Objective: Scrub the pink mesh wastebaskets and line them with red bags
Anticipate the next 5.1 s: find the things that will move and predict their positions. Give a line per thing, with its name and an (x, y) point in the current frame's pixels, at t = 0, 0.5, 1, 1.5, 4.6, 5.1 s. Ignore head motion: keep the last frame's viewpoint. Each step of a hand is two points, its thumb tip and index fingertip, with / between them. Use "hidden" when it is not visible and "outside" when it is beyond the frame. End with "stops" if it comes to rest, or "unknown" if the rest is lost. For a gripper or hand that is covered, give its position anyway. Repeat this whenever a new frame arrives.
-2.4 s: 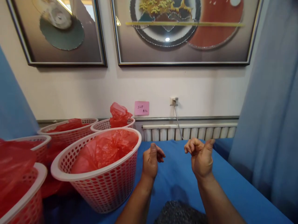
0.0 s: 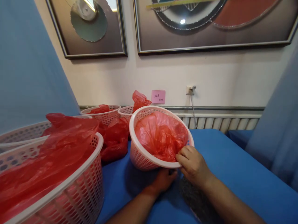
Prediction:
pink mesh wastebasket: (158, 140) (197, 133) (179, 141) (195, 141) (191, 137) (205, 138)
filled red plastic bag: (161, 136) (196, 134) (181, 141) (191, 146) hidden (138, 146)
left hand: (178, 173)/(178, 165) (167, 157)/(164, 148) (175, 161)/(175, 161) (156, 149)/(156, 145) unknown
right hand: (176, 159)/(175, 161) (188, 160)/(182, 154) (179, 171)/(175, 166) (182, 166)/(177, 161) (181, 168)/(177, 164) (192, 163)/(185, 157)

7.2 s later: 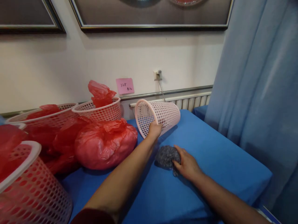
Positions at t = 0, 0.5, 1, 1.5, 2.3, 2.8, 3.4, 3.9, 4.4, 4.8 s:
pink mesh wastebasket: (158, 117) (164, 119) (159, 122) (159, 122) (158, 122) (158, 123) (158, 123) (157, 123) (158, 121) (155, 123)
gray scrubbing cloth: (168, 157) (147, 127) (183, 120) (181, 118) (183, 121) (185, 119) (170, 122) (161, 126) (159, 128) (179, 121)
left hand: (165, 124)/(165, 121) (152, 142)/(152, 137) (156, 143)/(158, 142) (156, 146)/(158, 143) (155, 141)/(157, 138) (157, 145)/(160, 142) (155, 140)/(157, 138) (157, 145)/(159, 141) (158, 146)/(159, 142) (155, 143)/(156, 139)
right hand: (175, 159)/(175, 145) (155, 137)/(152, 126) (182, 124)/(187, 118) (181, 125)/(182, 117) (183, 123)/(185, 118) (183, 125)/(184, 118) (174, 131)/(172, 123) (167, 137)/(163, 127) (162, 143)/(157, 133) (178, 127)/(179, 120)

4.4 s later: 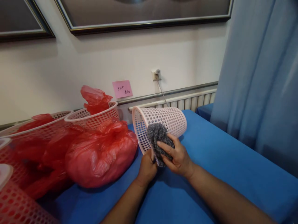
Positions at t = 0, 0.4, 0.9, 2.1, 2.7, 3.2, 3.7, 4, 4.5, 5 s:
gray scrubbing cloth: (159, 142) (185, 127) (188, 128) (189, 128) (181, 127) (167, 135) (160, 146) (181, 129) (162, 139) (173, 128)
left hand: (161, 156)/(161, 151) (157, 152)/(158, 147) (158, 155)/(161, 148) (160, 158)/(163, 153) (159, 153)/(161, 148) (157, 160)/(162, 152) (162, 160)/(163, 154) (158, 157)/(160, 151) (156, 164)/(161, 155) (158, 161)/(163, 154)
right hand: (165, 154)/(159, 143) (182, 132)/(182, 124) (185, 131)/(186, 123) (186, 131)/(186, 123) (182, 134)/(181, 126) (173, 144)/(170, 133) (165, 160)/(159, 148) (182, 134)/(181, 126) (169, 151)/(161, 141) (175, 142)/(173, 129)

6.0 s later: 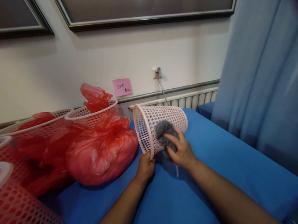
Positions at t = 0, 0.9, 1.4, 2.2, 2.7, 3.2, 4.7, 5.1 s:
gray scrubbing cloth: (166, 136) (184, 128) (156, 149) (157, 148) (168, 135) (181, 128) (159, 145) (190, 128)
left hand: (158, 155)/(162, 152) (156, 151)/(158, 147) (156, 155)/(155, 151) (156, 153)/(156, 149) (156, 152)/(157, 147) (160, 158)/(163, 153) (159, 156)/(160, 148) (161, 156)/(162, 148)
right hand: (170, 145)/(167, 134) (182, 132)/(182, 124) (162, 165)/(153, 155) (164, 162)/(155, 152) (171, 145)/(168, 134) (179, 135)/(179, 125) (164, 160)/(155, 148) (188, 128)/(189, 121)

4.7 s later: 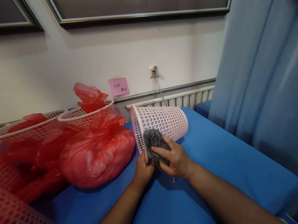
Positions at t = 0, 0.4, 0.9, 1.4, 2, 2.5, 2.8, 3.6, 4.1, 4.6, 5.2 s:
pink mesh wastebasket: (159, 127) (156, 129) (155, 129) (158, 127) (154, 128) (155, 128) (157, 127) (154, 125) (152, 128) stops
gray scrubbing cloth: (155, 145) (187, 127) (183, 127) (155, 150) (165, 134) (172, 126) (155, 150) (153, 149) (169, 132) (178, 131) (176, 132)
left hand: (156, 157)/(157, 148) (158, 156)/(159, 148) (152, 163)/(161, 150) (156, 155)/(155, 146) (157, 156)/(158, 146) unknown
right hand: (161, 161)/(152, 149) (185, 127)/(186, 120) (182, 130)/(182, 121) (160, 166)/(150, 156) (168, 144)/(166, 131) (173, 139)/(171, 128) (161, 161)/(153, 150) (159, 162)/(150, 150) (171, 141)/(169, 129) (177, 133)/(177, 126) (175, 135)/(175, 127)

